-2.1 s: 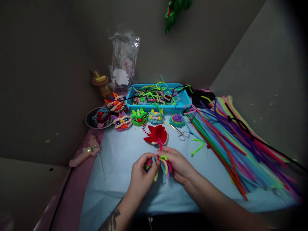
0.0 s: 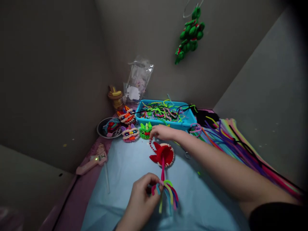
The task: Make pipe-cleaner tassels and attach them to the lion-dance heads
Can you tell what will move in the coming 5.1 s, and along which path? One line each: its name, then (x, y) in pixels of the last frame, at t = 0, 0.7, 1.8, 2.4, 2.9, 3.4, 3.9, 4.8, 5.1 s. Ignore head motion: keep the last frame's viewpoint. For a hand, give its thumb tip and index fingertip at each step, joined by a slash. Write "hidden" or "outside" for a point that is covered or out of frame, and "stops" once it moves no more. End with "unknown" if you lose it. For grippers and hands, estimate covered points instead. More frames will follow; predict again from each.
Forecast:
red and orange lion-dance head with multicolored tassel: (164, 157) (164, 158) (166, 124) (163, 93) (164, 101) (167, 103) (169, 96) (151, 112) (147, 115)
left hand: (161, 187)/(162, 189) (157, 191)/(156, 195) (152, 162)/(155, 159) (130, 112)/(130, 102) (138, 50)/(149, 58) (186, 58)/(179, 65) (187, 21)/(178, 34) (135, 94)/(135, 99) (133, 92)/(132, 97)
right hand: (157, 137)/(151, 139) (156, 135)/(152, 136) (180, 65)/(183, 72) outside (176, 9)/(194, 9) (169, 26)/(185, 30) (169, 120)/(159, 114) (149, 128)/(148, 122) (152, 127)/(148, 130)

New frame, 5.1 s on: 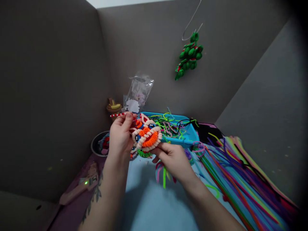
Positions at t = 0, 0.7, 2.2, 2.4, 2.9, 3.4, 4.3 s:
red and orange lion-dance head with multicolored tassel: (147, 136) (140, 135) (136, 143) (135, 142) (135, 140) (138, 143) (141, 144)
left hand: (132, 111)/(131, 115) (125, 110)/(124, 115) (128, 114)/(126, 117) (127, 114)/(125, 117) (126, 113)/(125, 117) (132, 116)/(131, 119) (135, 117)/(134, 119)
right hand: (152, 150)/(148, 152) (147, 160)/(144, 163) (146, 178)/(140, 170) (142, 166)/(137, 167) (139, 162)/(137, 168) (139, 159)/(136, 165) (142, 154)/(140, 161)

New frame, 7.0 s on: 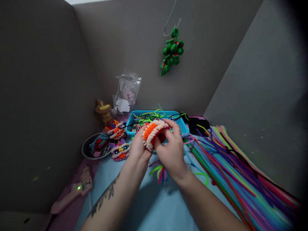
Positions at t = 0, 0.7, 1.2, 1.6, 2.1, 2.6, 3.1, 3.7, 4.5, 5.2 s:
red and orange lion-dance head with multicolored tassel: (154, 133) (159, 136) (158, 135) (149, 138) (140, 140) (135, 141) (148, 135) (147, 129) (152, 110) (150, 121)
left hand: (149, 124)/(154, 124) (147, 121)/(148, 128) (145, 121)/(147, 125) unknown
right hand: (156, 134)/(154, 130) (159, 136)/(158, 126) (159, 135)/(156, 127) (162, 134)/(157, 133) (150, 148)/(144, 140) (149, 149)/(140, 141) (156, 113)/(149, 112) (140, 83)/(140, 85) (143, 61)/(153, 59) (145, 75)/(153, 78)

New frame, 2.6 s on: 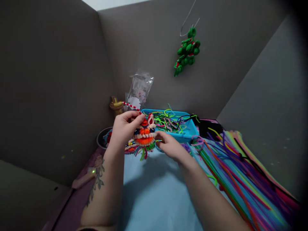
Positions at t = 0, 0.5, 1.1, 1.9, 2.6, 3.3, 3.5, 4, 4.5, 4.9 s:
red and orange lion-dance head with multicolored tassel: (145, 135) (158, 130) (158, 124) (163, 107) (161, 117) (153, 159) stops
left hand: (145, 116)/(143, 119) (161, 113)/(157, 114) (161, 98)/(159, 99) (155, 127)/(158, 123) (163, 145)/(166, 144) (157, 192)/(157, 185) (156, 189)/(155, 188) (153, 181)/(158, 186) (160, 175)/(159, 175) (160, 171)/(158, 174)
right hand: (156, 145)/(149, 136) (167, 110)/(161, 109) (155, 82)/(155, 84) (159, 61)/(169, 60) (159, 74)/(167, 77) (150, 129)/(155, 131) (150, 133)/(153, 135) (161, 174)/(164, 179) (157, 180)/(161, 181) (159, 185)/(161, 184)

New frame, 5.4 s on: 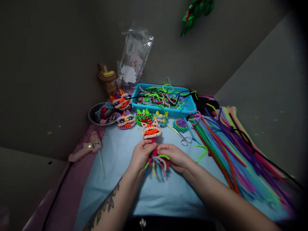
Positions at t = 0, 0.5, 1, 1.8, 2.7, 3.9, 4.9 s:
red and orange lion-dance head with multicolored tassel: (152, 132) (150, 132) (148, 130) (145, 130) (143, 131) (141, 131) (140, 132)
left hand: (159, 144)/(153, 143) (158, 143)/(156, 142) (160, 147)/(158, 146) (160, 149)/(157, 150) (157, 146)/(154, 150) (152, 150)/(149, 149) (152, 156)/(147, 152)
right hand: (156, 153)/(157, 154) (157, 157)/(154, 158) (169, 160)/(161, 154) (158, 155)/(158, 159) (155, 157)/(156, 156) (153, 160)/(153, 157) (152, 155)/(148, 160)

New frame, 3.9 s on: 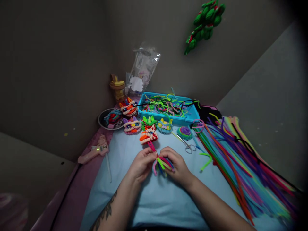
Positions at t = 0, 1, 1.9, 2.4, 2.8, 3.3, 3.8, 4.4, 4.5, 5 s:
red and orange lion-dance head with multicolored tassel: (149, 136) (147, 137) (142, 139) (140, 141) (140, 140) (140, 140) (138, 140) (139, 140) (139, 141) (137, 142)
left hand: (159, 154)/(156, 154) (159, 160)/(154, 157) (155, 155)/(152, 153) (153, 155)/(150, 151) (154, 154)/(150, 152) (152, 153)/(149, 152) (150, 152)/(147, 152) (146, 149)/(145, 152) stops
right hand: (160, 164)/(159, 161) (159, 160)/(155, 164) (154, 157)/(156, 160) (156, 157)/(156, 144) (152, 156)/(153, 156) (150, 157)/(153, 160) (152, 160)/(152, 152) (149, 161)/(152, 160) (149, 163)/(151, 162) (152, 163)/(156, 149)

